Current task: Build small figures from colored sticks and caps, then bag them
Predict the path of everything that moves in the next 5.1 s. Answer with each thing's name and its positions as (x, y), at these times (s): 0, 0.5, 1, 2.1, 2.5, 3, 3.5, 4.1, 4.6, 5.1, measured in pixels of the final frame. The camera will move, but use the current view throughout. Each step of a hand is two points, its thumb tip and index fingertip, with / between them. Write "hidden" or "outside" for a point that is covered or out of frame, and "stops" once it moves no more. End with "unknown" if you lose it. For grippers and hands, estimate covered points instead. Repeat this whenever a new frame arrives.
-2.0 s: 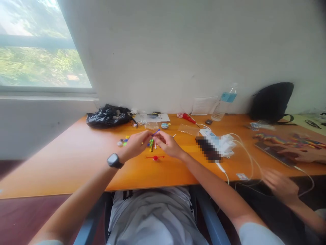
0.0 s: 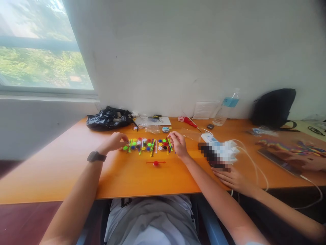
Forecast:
blue cap: hidden (128, 135) (157, 139) (155, 141) (155, 142) (154, 143) (155, 143) (157, 143) (156, 141) (153, 140)
left hand: (127, 143)/(127, 144) (134, 137)/(131, 138) (158, 140)/(158, 140) (161, 151)/(162, 152) (156, 143)/(157, 145) (157, 145)/(158, 144) (157, 146)/(159, 144) (158, 144)/(158, 142) (156, 142)/(154, 141) (154, 140)/(152, 139)
right hand: (170, 133)/(169, 138) (168, 134)/(168, 141) (176, 133)/(171, 134) (171, 133)/(164, 135) (161, 139)/(163, 142) (159, 143)/(159, 143) (158, 145)/(159, 145) (160, 143)/(160, 142) (165, 137)/(161, 137) (164, 139)/(163, 155)

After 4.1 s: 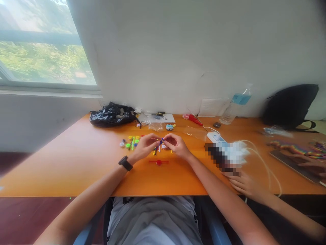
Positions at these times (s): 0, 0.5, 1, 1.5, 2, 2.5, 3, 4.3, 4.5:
blue stick: (161, 142) (160, 141) (157, 139) (156, 138) (165, 151) (164, 148) (161, 151) (154, 134) (156, 137)
blue cap: (161, 142) (160, 140) (157, 139) (156, 137) (165, 148) (164, 146) (161, 149) (155, 137) (157, 140)
left hand: (161, 142)/(162, 141) (160, 140)/(158, 139) (158, 138)/(156, 138) (156, 136)/(154, 135) (165, 150)/(163, 150) (162, 143)/(161, 143) (162, 146)/(161, 148) (155, 134)/(154, 135) (157, 138)/(156, 139)
right hand: (164, 142)/(164, 141) (169, 136)/(165, 135) (168, 138)/(167, 155) (177, 129)/(170, 147) (188, 123)/(178, 138) (176, 131)/(170, 136) (174, 135)/(174, 151) (157, 165)/(157, 164) (159, 163)/(159, 162)

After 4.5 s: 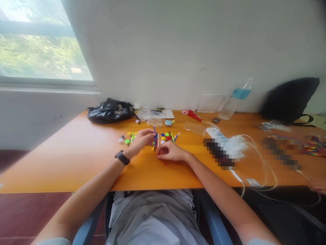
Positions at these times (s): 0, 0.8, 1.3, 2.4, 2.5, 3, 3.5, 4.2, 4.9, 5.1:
blue stick: (154, 133) (153, 161) stops
blue cap: (155, 135) (154, 159) stops
left hand: (156, 134)/(155, 134) (156, 158)/(154, 159) (159, 158)/(156, 159) (144, 136)/(143, 137) (133, 129)/(132, 128) (127, 137)/(125, 134) (121, 127)/(124, 130) (130, 135)/(127, 136) stops
right hand: (158, 158)/(158, 157) (159, 162)/(162, 153) (160, 162)/(162, 155) (158, 152)/(160, 150) (158, 150)/(160, 149) (158, 147)/(161, 148) (158, 147)/(161, 148) (160, 142)/(162, 144) stops

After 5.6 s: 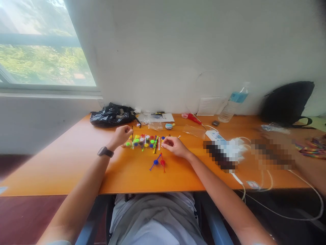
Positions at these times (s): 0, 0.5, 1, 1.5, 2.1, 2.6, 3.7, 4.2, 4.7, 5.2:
black stick: (132, 133) (131, 127) (132, 129) (131, 129) (131, 129) (135, 129) (160, 135) (159, 139) stops
small clear plastic bag: (156, 126) (156, 126) (156, 126) (158, 126) (188, 128) (192, 127) (189, 126) stops
left hand: (133, 132)/(130, 134) (133, 127)/(129, 129) (133, 128)/(130, 131) (133, 128)/(130, 130) (133, 127)/(130, 129) (137, 129)/(133, 128) (152, 138)/(152, 136) (160, 144)/(158, 140) stops
right hand: (161, 145)/(164, 147) (169, 135)/(167, 133) (168, 128)/(165, 124) (155, 130)/(155, 126) (173, 125)/(175, 125) (180, 131)/(180, 131) (164, 136)/(164, 141) (160, 139)/(161, 143) (159, 141)/(159, 144) (159, 142)/(159, 145)

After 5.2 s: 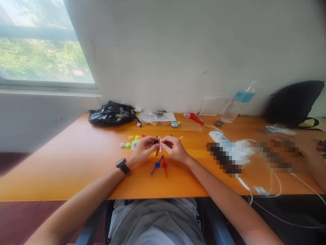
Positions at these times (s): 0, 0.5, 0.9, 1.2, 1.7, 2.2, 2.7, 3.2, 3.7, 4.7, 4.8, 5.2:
left hand: (160, 145)/(160, 142) (160, 146)/(160, 143) (160, 146)/(159, 144) (160, 146)/(159, 143) (156, 140)/(155, 137) (155, 139)/(155, 137) (156, 140)/(155, 138) (157, 140)/(156, 139) (157, 141)/(157, 140) (157, 142)/(157, 142) (158, 142)/(156, 143) (160, 143)/(158, 147)
right hand: (161, 143)/(160, 146) (160, 144)/(162, 146) (160, 144)/(162, 147) (160, 143)/(162, 145) (163, 139)/(162, 136) (165, 138)/(161, 146) (168, 134)/(167, 145) (164, 139)/(162, 140) (163, 141)/(160, 142) (159, 145)/(159, 144) (159, 145)/(160, 145) (160, 146)/(162, 147)

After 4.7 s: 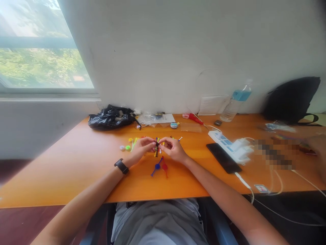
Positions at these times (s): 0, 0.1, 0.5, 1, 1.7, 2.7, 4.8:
black stick: (158, 144) (158, 143) (158, 145) (164, 143) (164, 156) (162, 158) (162, 158)
black cap: (157, 144) (157, 144) (158, 146) (167, 145) (166, 157) (162, 159) (162, 159)
left hand: (157, 144)/(156, 143) (157, 143)/(156, 144) (159, 144)/(157, 148) (159, 148)/(158, 150) (156, 167)/(154, 166) (159, 160)/(153, 161) unknown
right hand: (158, 146)/(159, 145) (158, 146)/(159, 146) (160, 148)/(161, 149) (168, 147)/(171, 147) (169, 158)/(171, 158) (165, 159)/(167, 157) unknown

